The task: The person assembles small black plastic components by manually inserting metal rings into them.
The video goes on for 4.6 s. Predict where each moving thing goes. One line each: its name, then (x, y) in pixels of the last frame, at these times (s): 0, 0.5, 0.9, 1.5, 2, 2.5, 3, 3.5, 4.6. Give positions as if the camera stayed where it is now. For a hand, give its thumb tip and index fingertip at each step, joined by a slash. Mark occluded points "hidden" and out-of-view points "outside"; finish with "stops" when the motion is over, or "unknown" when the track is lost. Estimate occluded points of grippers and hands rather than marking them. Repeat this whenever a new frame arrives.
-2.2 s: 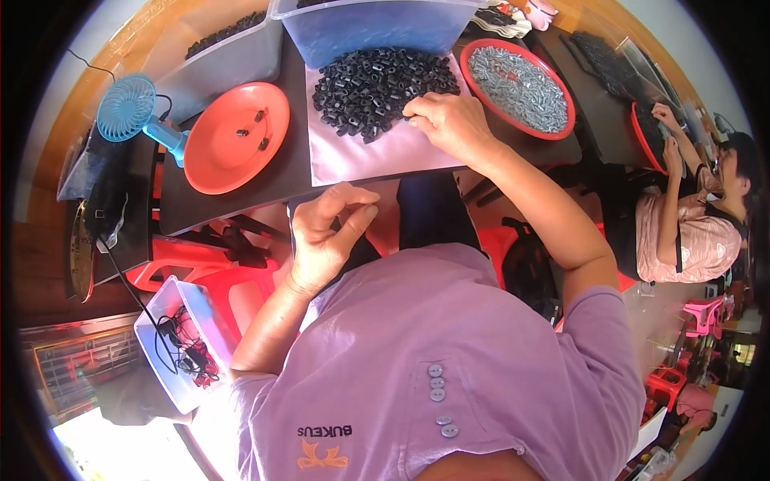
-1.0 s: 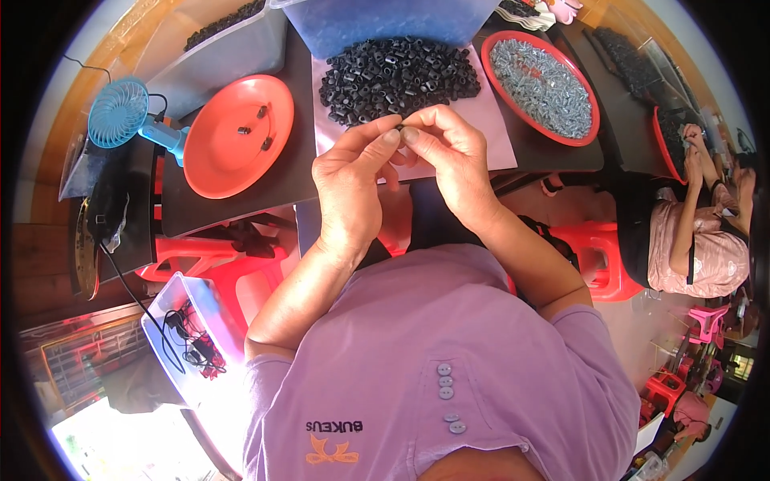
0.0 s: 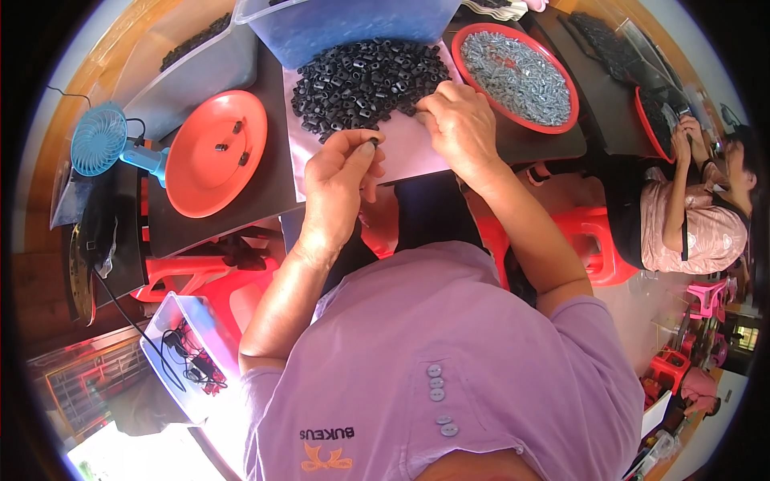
left hand: (370, 144)/(380, 138) (367, 143)/(377, 137) (365, 145)/(375, 138) (370, 143)/(379, 138) (377, 146)/(382, 141) (372, 143)/(379, 140) (368, 136)/(380, 137) (352, 146)/(370, 148) (360, 140)/(375, 142)
right hand: (429, 116)/(425, 110) (433, 121)/(426, 115) (423, 125)/(419, 123) (421, 127)/(412, 123) (393, 136)/(384, 127) (386, 140)/(380, 117) (382, 143)/(380, 129) (393, 134)/(395, 127) (422, 110)/(421, 103)

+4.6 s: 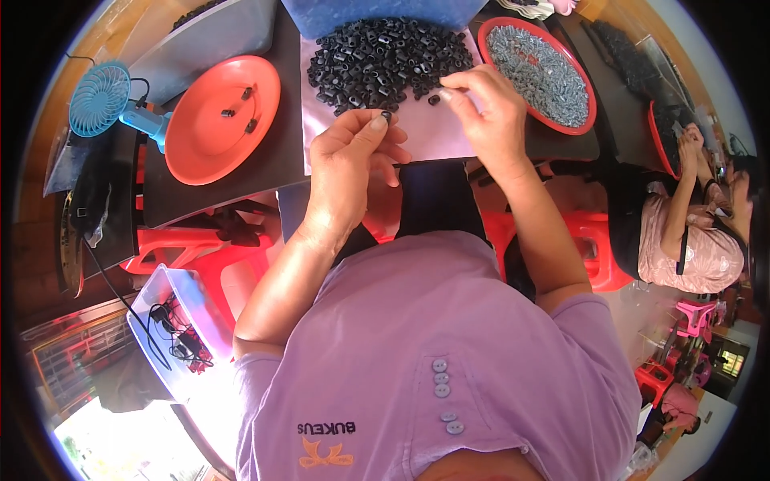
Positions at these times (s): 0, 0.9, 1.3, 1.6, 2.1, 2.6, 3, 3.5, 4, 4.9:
small black plastic component: (386, 115) (390, 126) (374, 118) (366, 114) (366, 104) (397, 111) (400, 111) (399, 113) (403, 114) (406, 117)
left hand: (378, 116)/(393, 120) (381, 129)/(393, 130) (365, 124)/(375, 122) (356, 115)/(366, 115) (354, 104)/(366, 104) (390, 115)/(400, 113) (396, 116)/(404, 115) (399, 117)/(405, 122) (400, 119)/(404, 120) (403, 124)/(408, 122)
right hand: (445, 94)/(445, 86) (410, 100)/(411, 96) (395, 111)/(404, 109) (382, 102)/(393, 100) (386, 110)/(397, 108) (401, 104)/(404, 104) (404, 97)/(401, 98) (405, 102)/(402, 91) (413, 100)/(403, 91) (422, 105)/(404, 103)

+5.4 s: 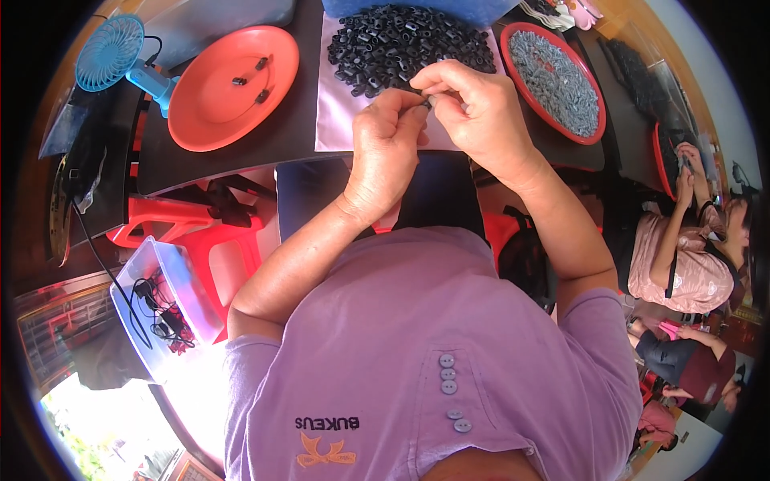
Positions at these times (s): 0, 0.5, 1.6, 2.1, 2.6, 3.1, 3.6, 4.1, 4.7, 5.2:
small black plastic component: (426, 105) (429, 107) hidden (281, 63) (261, 56) stops
handful of small metal rings: hidden hidden hidden hidden hidden hidden hidden (540, 51) (578, 63) (491, 87)
left hand: (421, 112)/(426, 110) (422, 111)/(426, 114) (395, 112)/(413, 102) (280, 68)/(283, 65) (416, 110)/(412, 95) (437, 114)/(432, 101) (422, 112)/(427, 103) (459, 115)/(466, 103) (441, 123)/(451, 108) (452, 145)/(466, 132)
right hand: (441, 96)/(425, 88) (441, 100)/(426, 99) (400, 124)/(400, 97) (471, 85)/(464, 74) (448, 92)/(447, 80) (524, 71)/(529, 60) (514, 66)/(529, 63) (527, 43)/(538, 56) (597, 45)/(581, 51) (513, 37)/(495, 67)

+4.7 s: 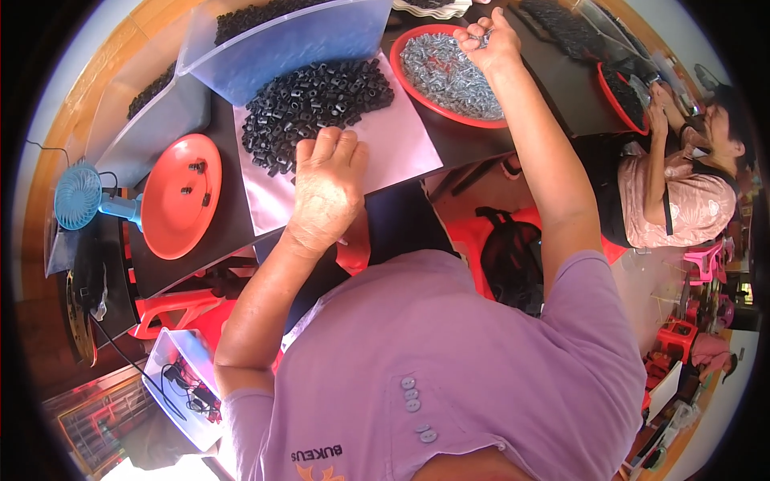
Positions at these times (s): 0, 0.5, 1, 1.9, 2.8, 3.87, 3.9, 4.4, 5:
small black plastic component: hidden hidden hidden hidden hidden hidden hidden (361, 221) (381, 232)
handful of small metal rings: (482, 40) (375, 118) (360, 132) stops
left hand: (355, 168)/(357, 151) (373, 183)/(379, 167) (376, 184)/(379, 169) (374, 179)/(374, 167) (373, 177)/(371, 164) (357, 216)/(373, 213) (358, 216)/(374, 213) (357, 221)/(370, 223) (376, 234)/(386, 234)
right hand: (496, 12)/(482, 26) (386, 56)/(383, 93) (384, 67)/(365, 84) (377, 83)/(361, 97) (375, 90)/(361, 97) (369, 232)/(362, 210) (369, 230)/(363, 209) (392, 169)/(396, 166) (410, 142)/(407, 141)

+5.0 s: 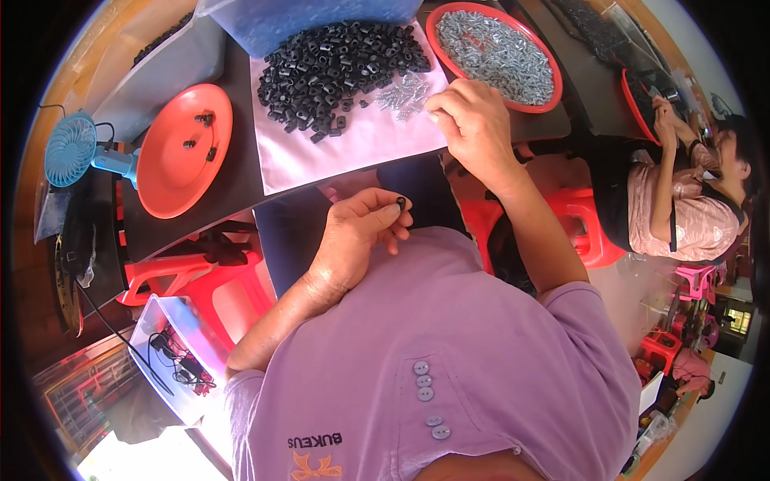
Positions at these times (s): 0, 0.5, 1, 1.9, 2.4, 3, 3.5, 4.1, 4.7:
small black plastic component: (401, 203) (404, 208) (400, 174) (419, 183) (408, 155) (390, 111) (385, 111) (387, 112) (384, 127)
left hand: (396, 204)/(405, 206) (396, 211)/(407, 212) (392, 180)/(404, 177) (413, 184)/(422, 188) (404, 160)/(414, 160) (387, 117)/(389, 113) (381, 114)/(387, 114) (383, 115)/(389, 118) (376, 132)/(385, 134)
right hand: (440, 114)/(438, 112) (441, 112)/(441, 111) (445, 122)/(438, 116) (436, 122)/(426, 118) (432, 109)/(426, 95) (398, 102)/(387, 88) (403, 96)/(393, 84) (400, 107)/(378, 96) (412, 92)/(395, 86)

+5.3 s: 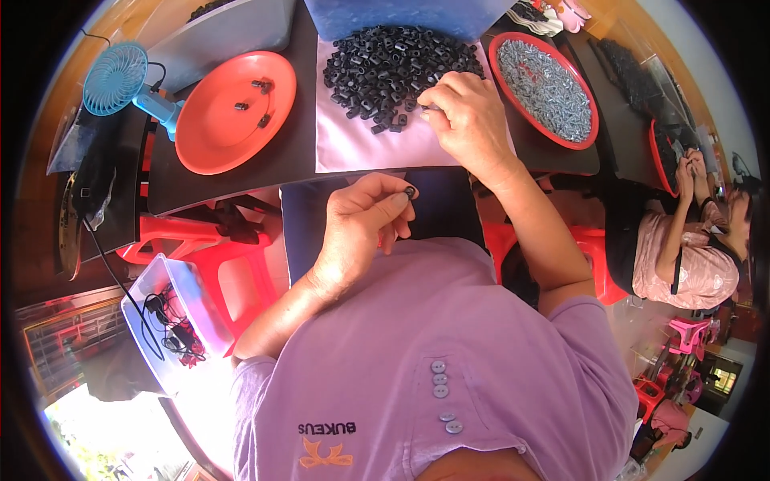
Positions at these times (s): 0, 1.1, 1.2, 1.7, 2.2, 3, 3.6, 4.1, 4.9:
small black plastic component: (410, 192) (355, 85) (355, 84) (387, 119) (384, 117) (390, 124) (395, 125) stops
left hand: (404, 195)/(414, 197) (350, 91)/(363, 88) (351, 93)/(363, 90) (379, 122)/(387, 119) (379, 123)/(388, 122) (386, 130)/(393, 130) stops
right hand: (432, 108)/(426, 103) (379, 152)/(369, 146) (378, 155)/(372, 144) (396, 103)/(385, 89) (393, 113)/(386, 103) (399, 117)/(386, 115) (407, 113)/(388, 110) (406, 109)/(391, 101) (414, 114)/(399, 109)

